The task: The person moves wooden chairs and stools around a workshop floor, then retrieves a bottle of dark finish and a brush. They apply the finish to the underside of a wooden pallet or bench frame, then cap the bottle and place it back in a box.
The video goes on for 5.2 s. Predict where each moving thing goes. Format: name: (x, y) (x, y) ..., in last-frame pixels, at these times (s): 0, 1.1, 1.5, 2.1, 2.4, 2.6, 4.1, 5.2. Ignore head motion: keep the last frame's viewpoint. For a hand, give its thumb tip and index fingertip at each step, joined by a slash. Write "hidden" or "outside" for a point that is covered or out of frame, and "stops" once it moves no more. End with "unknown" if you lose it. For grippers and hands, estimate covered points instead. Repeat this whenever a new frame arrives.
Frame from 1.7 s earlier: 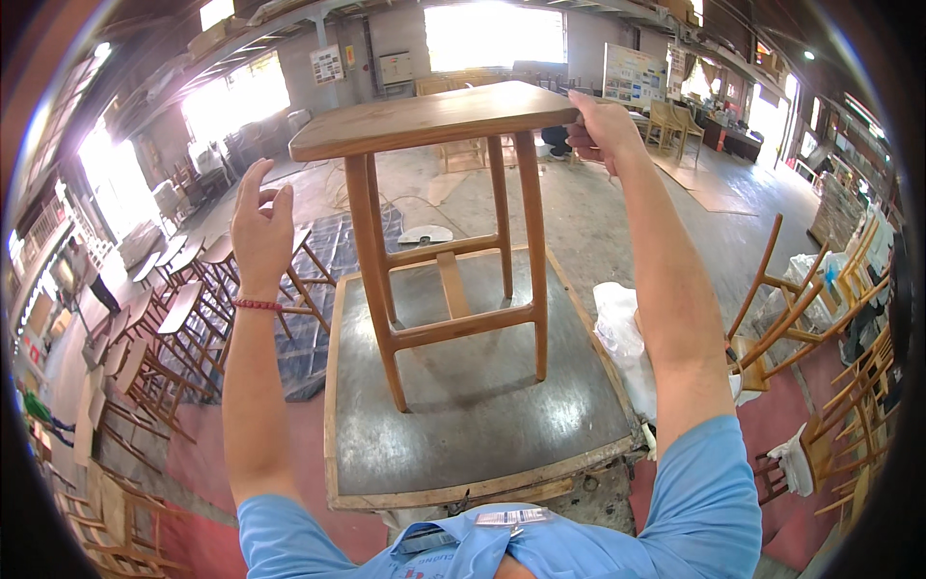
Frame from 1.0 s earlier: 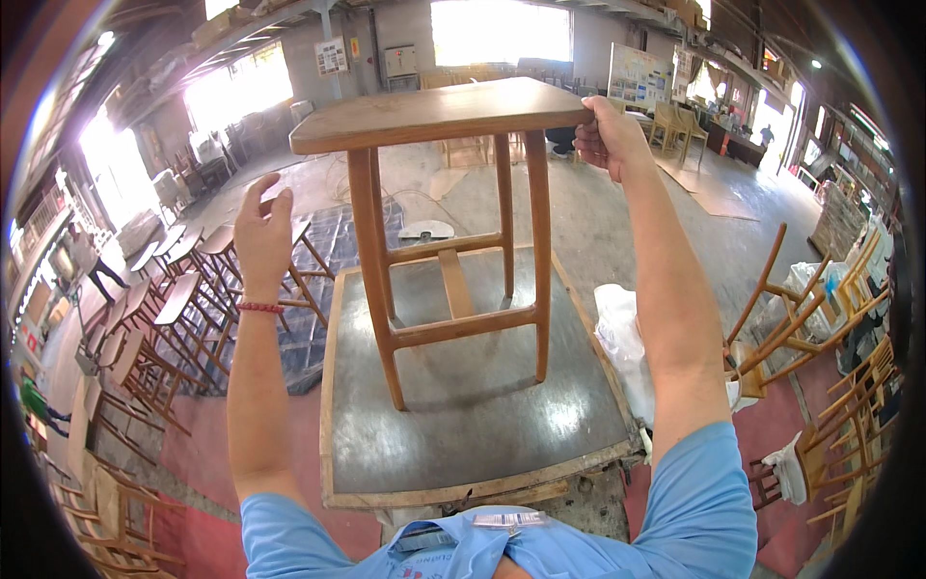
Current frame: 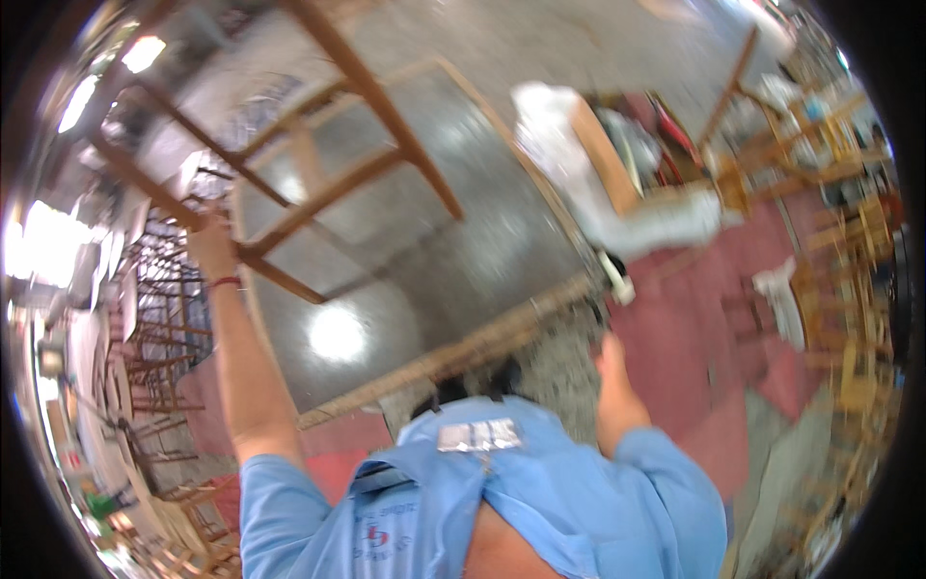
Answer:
tall brown wooden stool: (282, 152) (250, 110) (245, 86) (234, 82) (235, 78) (259, 84) (363, 152) (363, 152)
left hand: (214, 201)/(214, 216) (236, 181)/(234, 195) (237, 150)/(236, 164) (235, 151)/(235, 164) (222, 181)/(221, 192) (227, 200)/(226, 212) (573, 377)/(558, 381) (600, 386)/(590, 389)
right hand: (602, 335)/(600, 331) (378, 93)/(386, 98) (352, 64)/(358, 66) (332, 64)/(337, 66) (364, 85)/(369, 86) (385, 122)/(397, 121) (662, 475)/(656, 477) (720, 387)/(717, 392)

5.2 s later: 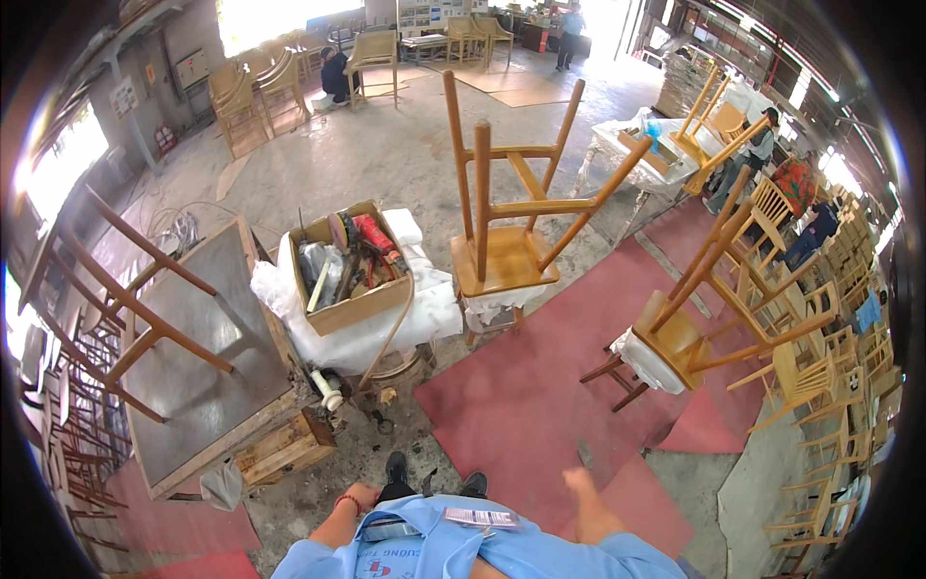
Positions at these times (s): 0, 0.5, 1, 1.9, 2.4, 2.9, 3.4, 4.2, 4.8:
left hand: (381, 493)/(378, 496) (393, 483)/(391, 484) (360, 522)/(360, 523) (393, 545)/(391, 545) (448, 511)/(442, 513) (519, 435)/(524, 432) (623, 447)/(623, 444) (717, 387)/(714, 387) (729, 439)/(724, 435)
right hand: (562, 474)/(561, 479) (520, 458)/(519, 458) (530, 486)/(530, 484) (551, 534)/(551, 532) (580, 563)/(577, 562) outside outside (636, 542)/(636, 540) (687, 553)/(681, 552)

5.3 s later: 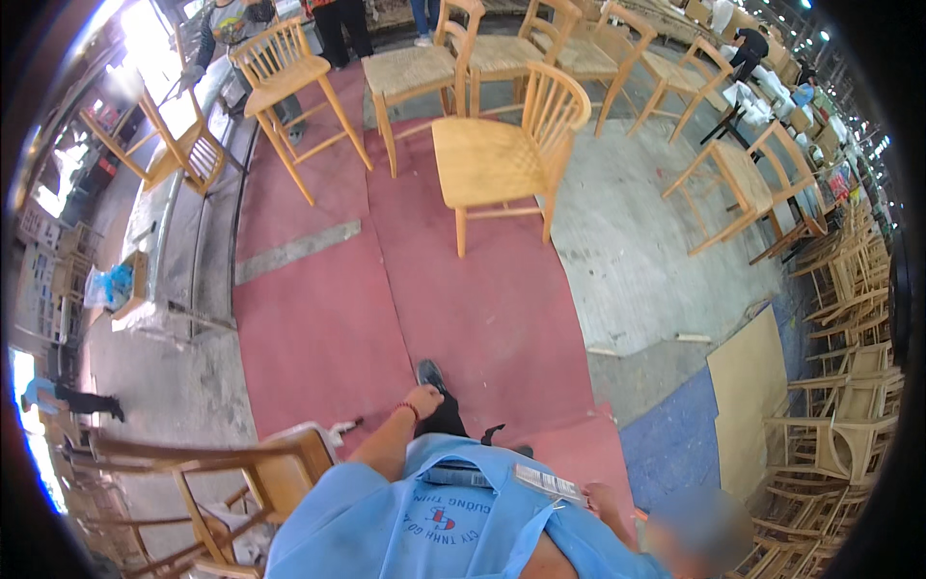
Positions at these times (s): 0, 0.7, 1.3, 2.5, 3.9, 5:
wooden chair with woven seat: (744, 179) (744, 179) (744, 179) (744, 179) (707, 127) (706, 126)
left hand: (440, 397)/(436, 397) (455, 323)/(454, 322) (525, 261)/(522, 261) (694, 161)/(684, 171) (658, 124)/(661, 129) (662, 98)/(654, 101)
right hand: (587, 484)/(582, 485) (589, 410)/(591, 406) (659, 308)/(655, 310) (805, 205)/(818, 213) (768, 125)/(777, 130) (730, 73)/(731, 76)

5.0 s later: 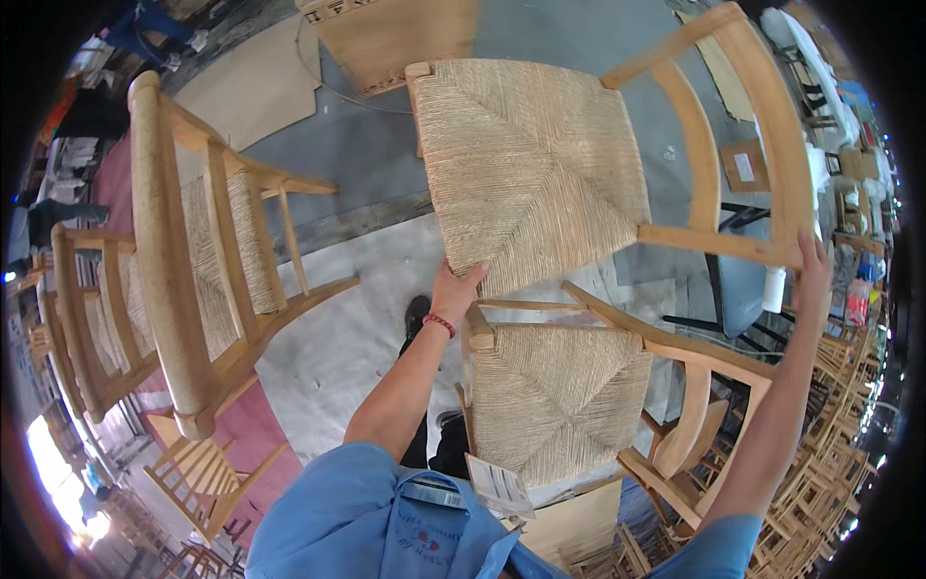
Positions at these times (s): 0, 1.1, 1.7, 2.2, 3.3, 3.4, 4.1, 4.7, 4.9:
wooden chair with woven seat: (532, 171) (526, 178) (542, 171) (554, 164) stops
wooden chair with woven seat: (224, 261) (224, 261) (224, 261) (224, 261) (224, 261) (224, 261) (212, 264) (278, 243) (309, 229)
left hand: (484, 266)/(468, 254) (485, 271)/(475, 264) (486, 259)/(471, 247) (479, 364)/(468, 347) (458, 363)/(460, 356) (420, 361)/(421, 354) (182, 303)/(197, 305) (228, 282)/(247, 283) (252, 267)/(270, 269)
right hand: (805, 237)/(800, 231) (798, 338)/(816, 328) (790, 253)/(805, 255) (761, 407)/(780, 397) (713, 359)/(725, 331) (683, 358)/(691, 323) (220, 223)/(259, 178) (429, 128)/(466, 92) (517, 118)/(544, 96)

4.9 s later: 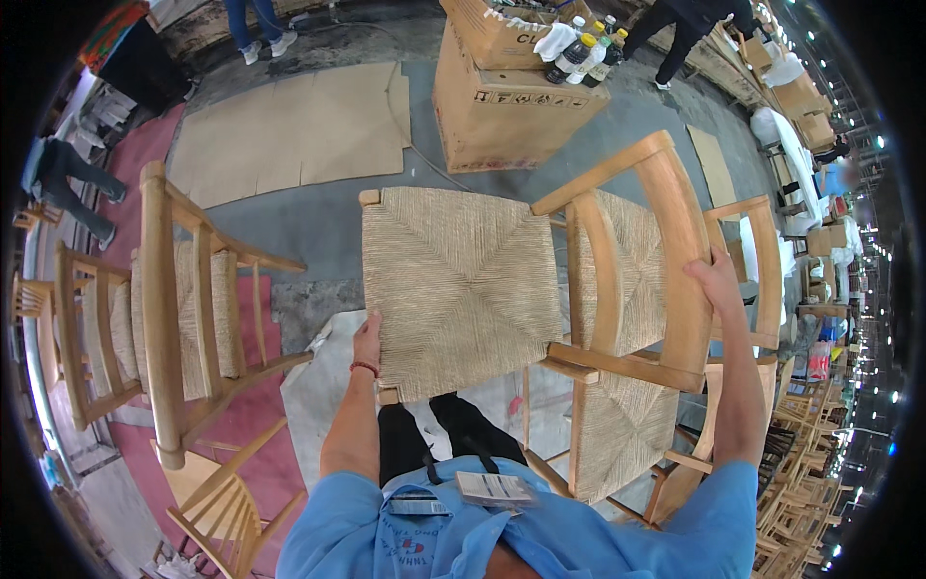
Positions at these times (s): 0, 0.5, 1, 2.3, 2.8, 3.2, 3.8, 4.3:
wooden chair with woven seat: (463, 289) (479, 302) (460, 293) (465, 300) (573, 321) stops
dark bottle with yellow cap: (572, 56) (572, 56) (572, 56) (572, 56) (579, 56) (588, 70) (597, 6) (579, 22)
left hand: (374, 311)/(382, 316) (404, 340)/(394, 333) (327, 271)/(321, 277) (301, 89)/(303, 94) (325, 75)/(325, 81) (345, 113)/(342, 121) (555, 9)/(563, 27) (526, 50)/(539, 33)
right hand: (689, 267)/(689, 252) (695, 289)/(718, 278) (673, 282)/(708, 274) (651, 234)/(678, 238) (574, 51)/(597, 60) (597, 81)/(611, 84) (647, 26)/(646, 14) (591, 25)/(605, 32)

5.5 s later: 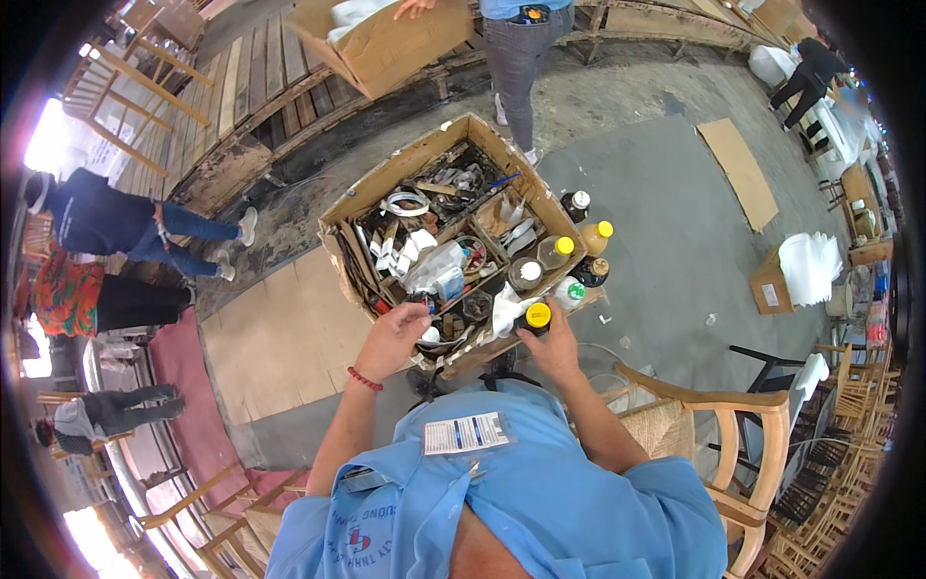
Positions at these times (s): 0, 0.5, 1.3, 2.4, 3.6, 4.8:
dark bottle with stained brown cap: (590, 271) (590, 271) (590, 271) (591, 271) (400, 349) (285, 382)
small brush with white tip: hidden hidden hidden (613, 258) (376, 285) (220, 360)
left hand: (425, 322)/(427, 314) (418, 307)/(418, 303) (376, 244)/(371, 248) (489, 334)/(491, 334) (437, 374)/(409, 324) (286, 394)/(297, 377)
right hand: (523, 333)/(550, 298) (567, 364)/(574, 340) (609, 328)/(609, 312) (598, 282)/(617, 268) (382, 323)/(416, 289) (234, 377)/(240, 358)

